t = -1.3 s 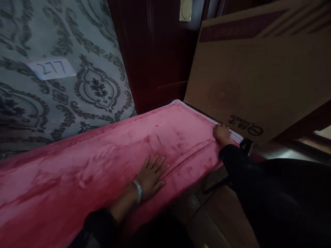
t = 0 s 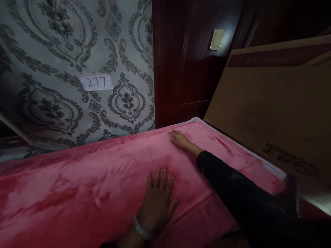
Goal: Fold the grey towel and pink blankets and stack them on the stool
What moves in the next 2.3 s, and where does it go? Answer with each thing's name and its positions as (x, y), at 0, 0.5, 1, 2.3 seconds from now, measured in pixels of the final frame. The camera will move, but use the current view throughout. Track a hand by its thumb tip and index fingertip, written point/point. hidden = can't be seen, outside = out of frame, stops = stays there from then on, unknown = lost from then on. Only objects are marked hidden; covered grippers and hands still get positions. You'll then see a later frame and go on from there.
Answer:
left hand: (175, 199)/(174, 179) (174, 198)/(173, 178) (171, 195)/(173, 177) (187, 200)/(186, 198)
right hand: (172, 140)/(169, 134) (179, 137)/(177, 132) (207, 141)/(206, 135) (226, 181)/(216, 172)

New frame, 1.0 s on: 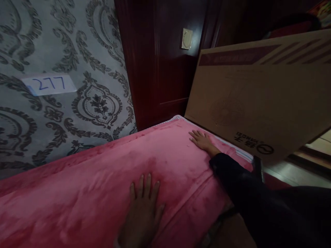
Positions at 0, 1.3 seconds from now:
pink fleece blanket: (114, 189) (107, 201)
left hand: (158, 203)/(159, 183) (173, 206)/(173, 203)
right hand: (189, 139)/(188, 133) (208, 175)/(199, 169)

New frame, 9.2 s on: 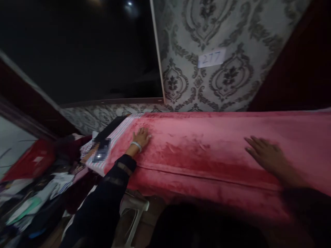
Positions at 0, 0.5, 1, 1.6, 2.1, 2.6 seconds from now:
pink fleece blanket: (228, 146) (232, 146) (235, 146) (226, 143) (224, 141) (221, 139)
left hand: (151, 136)/(150, 129) (219, 157)/(220, 144) (151, 147)/(149, 140) (207, 167)/(207, 154) (204, 164)/(205, 152) (198, 160)/(202, 151)
right hand: (254, 148)/(247, 141) (249, 147)/(246, 138) (250, 146)/(248, 137) (215, 160)/(214, 147) (258, 154)/(262, 142) (316, 165)/(313, 152)

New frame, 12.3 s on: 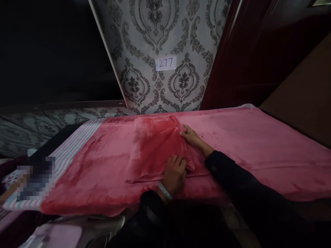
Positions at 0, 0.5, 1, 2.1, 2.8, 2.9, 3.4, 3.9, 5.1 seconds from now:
pink fleece blanket: (202, 139) (202, 142) (201, 145) (201, 146) (198, 142) (197, 142) (196, 141) (196, 142) (192, 140)
left hand: (183, 167)/(187, 164) (188, 166)/(188, 161) (187, 168)/(188, 160) (127, 180)/(129, 163) (126, 178)/(123, 158) (123, 168)/(123, 157) (142, 146)/(138, 140) (137, 128)/(129, 127) (141, 124)/(136, 116)
right hand: (179, 133)/(180, 124) (182, 154)/(184, 146) (187, 160)/(193, 161) (187, 162)/(192, 162) (187, 158)/(187, 148) (187, 154)/(187, 145) (179, 137)/(180, 129) (174, 124)/(179, 118) (173, 126)/(170, 117)

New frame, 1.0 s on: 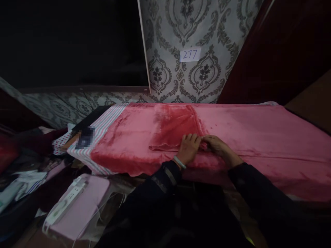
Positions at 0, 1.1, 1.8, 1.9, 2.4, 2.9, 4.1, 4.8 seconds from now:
pink fleece blanket: (213, 127) (213, 128) (210, 125) (210, 126) (209, 126) (208, 128) (204, 127) (205, 127)
left hand: (198, 144)/(200, 139) (147, 148)/(149, 136) (148, 145)/(145, 132) (146, 138)/(144, 132) (161, 125)/(156, 120) (158, 110)/(150, 110) (160, 108)/(156, 102) (159, 108)/(155, 104)
right hand: (199, 139)/(204, 141) (198, 141)/(203, 142) (199, 138)/(199, 132) (199, 135)/(199, 130) (193, 121)/(194, 116) (190, 111)/(194, 107) (188, 114)/(186, 106) (187, 109)/(188, 100)

